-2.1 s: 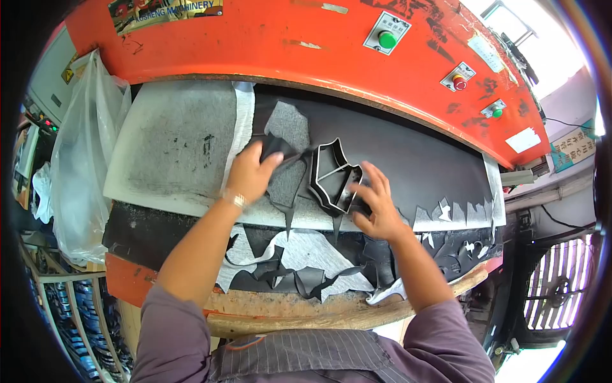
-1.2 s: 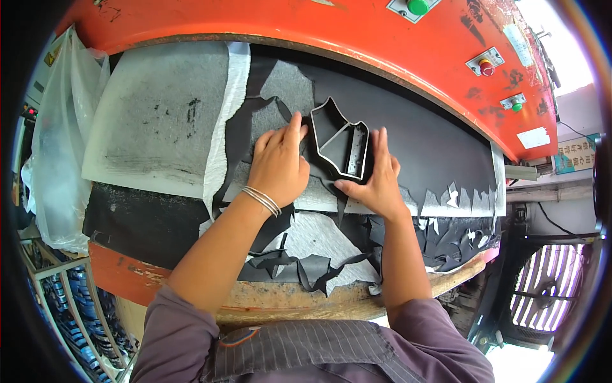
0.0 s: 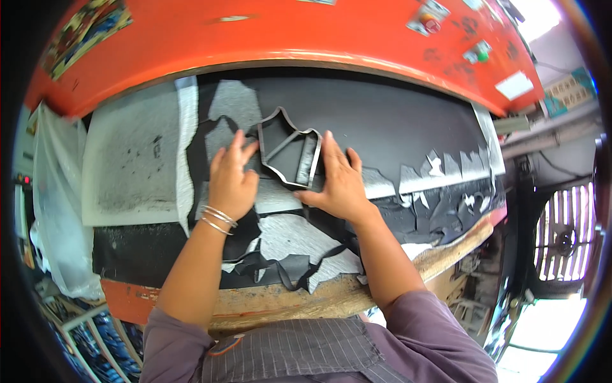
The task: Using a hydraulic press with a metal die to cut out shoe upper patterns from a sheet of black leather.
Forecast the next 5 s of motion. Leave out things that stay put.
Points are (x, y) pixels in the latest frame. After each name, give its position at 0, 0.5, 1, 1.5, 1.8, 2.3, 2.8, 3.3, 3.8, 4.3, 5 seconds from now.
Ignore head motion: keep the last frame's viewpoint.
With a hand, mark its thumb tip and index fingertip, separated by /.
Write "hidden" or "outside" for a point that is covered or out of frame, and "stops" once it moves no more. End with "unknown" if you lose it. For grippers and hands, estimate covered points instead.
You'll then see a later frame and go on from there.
metal cutting die: (289, 150) (283, 148) (283, 150) hidden hidden hidden (291, 138) (350, 191) (316, 117) (296, 113) (296, 113)
leather cutout with pale backing: hidden hidden hidden hidden hidden hidden hidden (334, 201) (296, 253) stops
left hand: (245, 171)/(241, 131) (246, 170)/(243, 133) (249, 174)/(244, 133) (461, 142)/(429, 156) (393, 261)/(367, 275) (354, 318)/(344, 321) (273, 188)/(273, 175) (346, 184)/(326, 156) (270, 180)/(252, 138) (262, 133)/(240, 97) (262, 135)/(236, 105)
right hand: (300, 196)/(331, 134) (301, 192)/(329, 134) (309, 196)/(339, 135) (557, 138)/(558, 140) (489, 184)/(495, 166) (368, 316)/(373, 305) (272, 153)/(294, 136) (365, 205)/(352, 187) (361, 133)/(351, 134) (312, 145)/(331, 90) (337, 141)/(358, 85)

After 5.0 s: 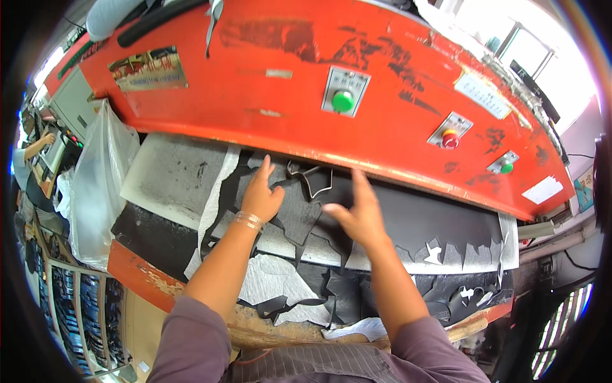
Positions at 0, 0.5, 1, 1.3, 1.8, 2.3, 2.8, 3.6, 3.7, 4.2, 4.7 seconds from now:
metal cutting die: (311, 178) (311, 178) (311, 178) (311, 178) (323, 165) (340, 261) (341, 220) stops
black leather cutout: hidden hidden hidden hidden hidden (308, 175) (285, 206) (258, 258) stops
left hand: (277, 188)/(265, 159) (383, 176)/(354, 198) (283, 347)/(274, 348) (282, 347)/(272, 344) (276, 255)/(280, 251) (317, 192)/(294, 161) (278, 208)/(276, 204) (306, 234)/(305, 201) (307, 234)/(307, 200) (306, 232)/(310, 201) (305, 235)/(305, 204)
right hand: (326, 209)/(358, 168) (544, 199)/(552, 201) (305, 309)/(307, 294) (298, 276)/(305, 260) (291, 166)/(313, 158) (336, 289)/(345, 255) (356, 238)/(345, 235) (336, 257)/(370, 216) (337, 256)/(370, 215) (338, 255)/(370, 214) (338, 262)/(378, 216)

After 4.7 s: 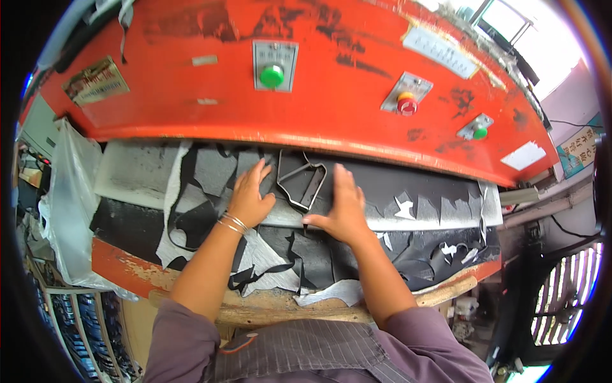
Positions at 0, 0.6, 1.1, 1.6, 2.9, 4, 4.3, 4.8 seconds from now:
metal cutting die: (301, 180) hidden hidden (296, 176) (295, 152) (320, 153) stops
left hand: (266, 195)/(263, 164) (310, 172)/(288, 188) (282, 307)/(274, 309) (265, 238)/(272, 235) (275, 170)/(268, 139) (279, 160)/(278, 148) (331, 81)/(322, 92) (332, 306)/(326, 303)
right hand: (305, 221)/(340, 169) (517, 161)/(528, 161) (305, 319)/(309, 303) (273, 189)/(303, 174) (331, 165)/(325, 161) (433, 146)/(443, 128) (513, 104)/(523, 109) (332, 323)/(331, 301)

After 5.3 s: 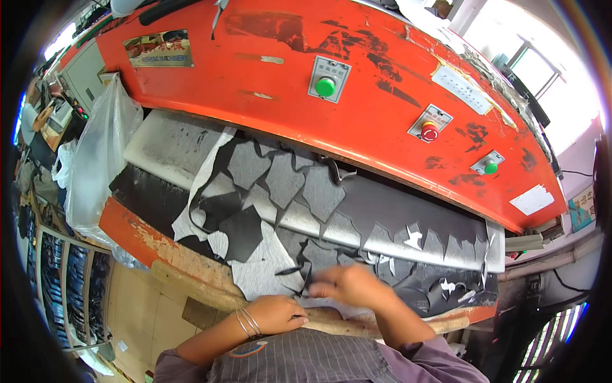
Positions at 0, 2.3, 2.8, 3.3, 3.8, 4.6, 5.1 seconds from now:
metal cutting die: (342, 171) (363, 212) stops
left hand: (303, 317)/(298, 314) (331, 218)/(334, 189) (331, 217)/(337, 190) (328, 213)/(332, 191) (360, 183)/(340, 192) (331, 333)/(324, 330) (348, 207)/(345, 202)
right hand: (314, 294)/(318, 279) (354, 241)/(372, 216) (355, 236)/(374, 212) (385, 235)/(416, 208) (531, 230)/(543, 230) (341, 338)/(346, 323) (359, 199)/(366, 201)

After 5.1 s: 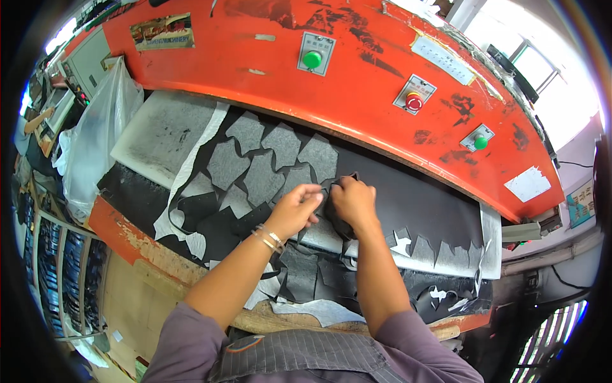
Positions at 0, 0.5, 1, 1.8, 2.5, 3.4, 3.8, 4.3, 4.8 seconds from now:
metal cutting die: (344, 203) (383, 204) (354, 162) (356, 160) hidden (356, 180) (362, 148) (398, 203) (403, 192)
black leather cutout: hidden (286, 274) (281, 254) stops
leather cutout with pale backing: hidden hidden hidden hidden hidden hidden hidden (371, 194) (354, 235)
left hand: (321, 198)/(320, 193) (315, 242)/(317, 227) (325, 179)/(321, 146) (321, 180)/(323, 149) (313, 112)/(296, 121) (298, 335)/(298, 316) (320, 250)/(323, 240) (372, 201)/(373, 166) (342, 260)/(343, 251)
right hand: (336, 189)/(345, 191) (386, 230)/(389, 226) (376, 184)/(372, 171) (349, 192)/(377, 163) (519, 164)/(536, 167) (312, 315)/(317, 297) (336, 151)/(356, 154) (392, 224)/(392, 207) (412, 215)/(408, 211)

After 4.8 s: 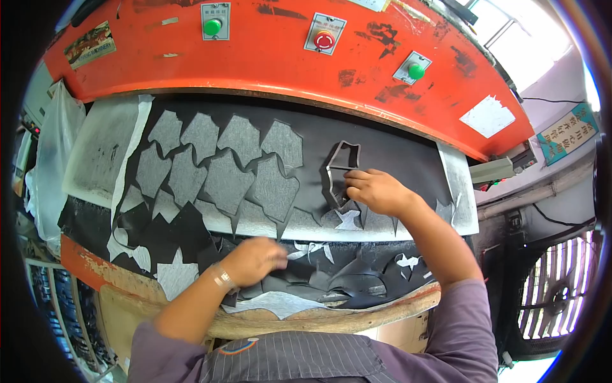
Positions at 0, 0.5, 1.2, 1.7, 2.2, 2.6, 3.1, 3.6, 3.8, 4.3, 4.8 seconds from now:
metal cutting die: (342, 175) (327, 186) (327, 188) (328, 189) (325, 188) (322, 184) (323, 181) (331, 213) stops
leather cutout with pale backing: (292, 234) (281, 283) stops
left hand: (283, 265)/(284, 253) (302, 214)/(291, 179) (301, 218)/(293, 182) (301, 216)/(293, 184) (303, 218)/(296, 190) (301, 219)/(296, 192) (301, 220)/(297, 190) (247, 177)/(243, 160) (129, 130)/(136, 137) (306, 346)/(300, 337) (303, 334)/(296, 326)
right hand: (361, 197)/(355, 193) (340, 214)/(348, 173) (332, 218)/(349, 173) (334, 219)/(357, 177) (324, 227)/(354, 174) (330, 224)/(351, 167) (329, 223)/(350, 169) (386, 184)/(423, 154) (480, 140)/(508, 139) (312, 341)/(311, 325) (313, 324)/(312, 308)

